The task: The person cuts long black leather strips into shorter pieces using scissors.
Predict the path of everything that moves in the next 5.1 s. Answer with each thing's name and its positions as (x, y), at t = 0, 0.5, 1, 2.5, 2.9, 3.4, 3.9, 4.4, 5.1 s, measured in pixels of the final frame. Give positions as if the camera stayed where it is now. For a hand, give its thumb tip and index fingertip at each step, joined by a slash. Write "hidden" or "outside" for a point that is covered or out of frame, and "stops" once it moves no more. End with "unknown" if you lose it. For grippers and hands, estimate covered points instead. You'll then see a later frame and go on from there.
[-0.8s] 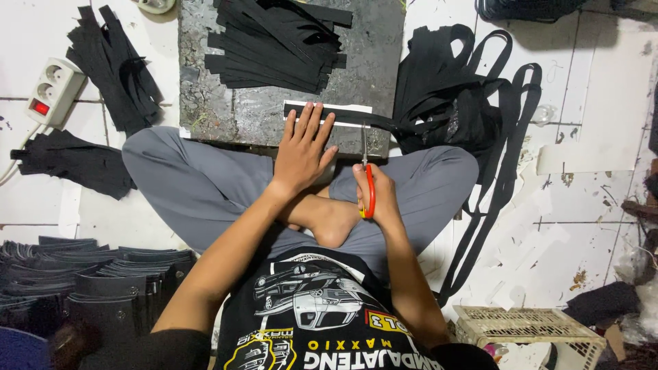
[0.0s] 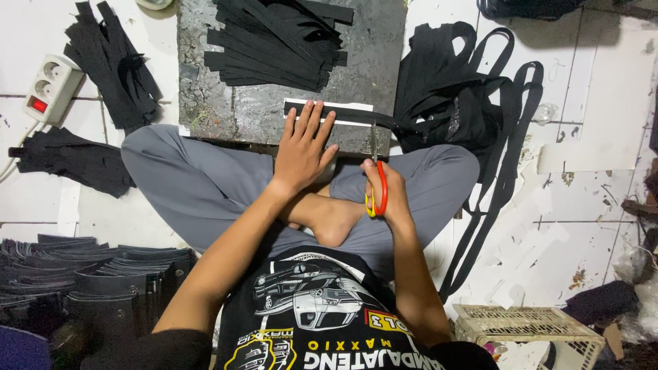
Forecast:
scissors with red and yellow handles: (376, 177) (357, 168) (379, 172) (381, 172) (380, 177) (373, 177) (370, 173) (328, 172) (323, 165)
long black leather strip: (360, 116) (360, 116) (362, 116) (371, 119) (370, 119) (373, 118) (372, 115) (364, 101) (361, 111)
left hand: (336, 146)/(332, 111) (336, 146)/(331, 111) (336, 146)/(331, 111) (361, 148)/(364, 114) (362, 150)/(364, 114) (362, 150)/(364, 114) (360, 144)/(358, 106) (305, 108)/(298, 108) (303, 113)/(299, 114)
right hand: (368, 162)/(360, 172) (345, 159)/(343, 168) (369, 156)/(367, 174) (369, 159)/(368, 175) (368, 165)/(367, 181) (363, 164)/(362, 182) (358, 162)/(359, 172) (314, 166)/(313, 166) (310, 156)/(312, 166)

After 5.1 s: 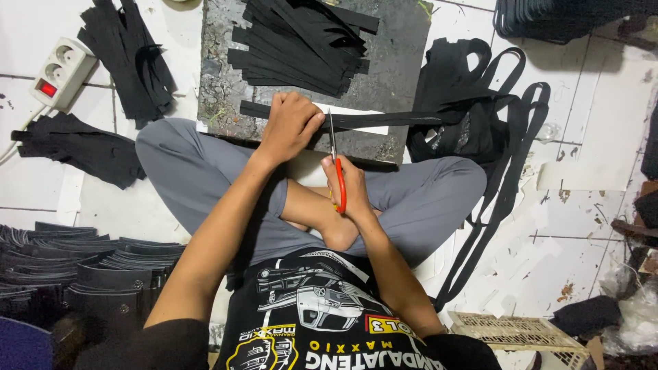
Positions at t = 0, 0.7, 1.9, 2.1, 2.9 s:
scissors with red and yellow handles: (337, 170) (338, 167) (353, 173) (384, 180) (393, 180)
short black leather piece: hidden (280, 114) (274, 102) (289, 76) hidden
left hand: (322, 117)/(317, 117) (325, 121)/(318, 119) (320, 101)/(313, 97) (334, 85)/(332, 62) (335, 157)/(338, 123)
right hand: (325, 160)/(325, 170) (327, 156)/(331, 174) (339, 164)/(338, 171) (372, 168)/(369, 177) (386, 166)/(375, 174)

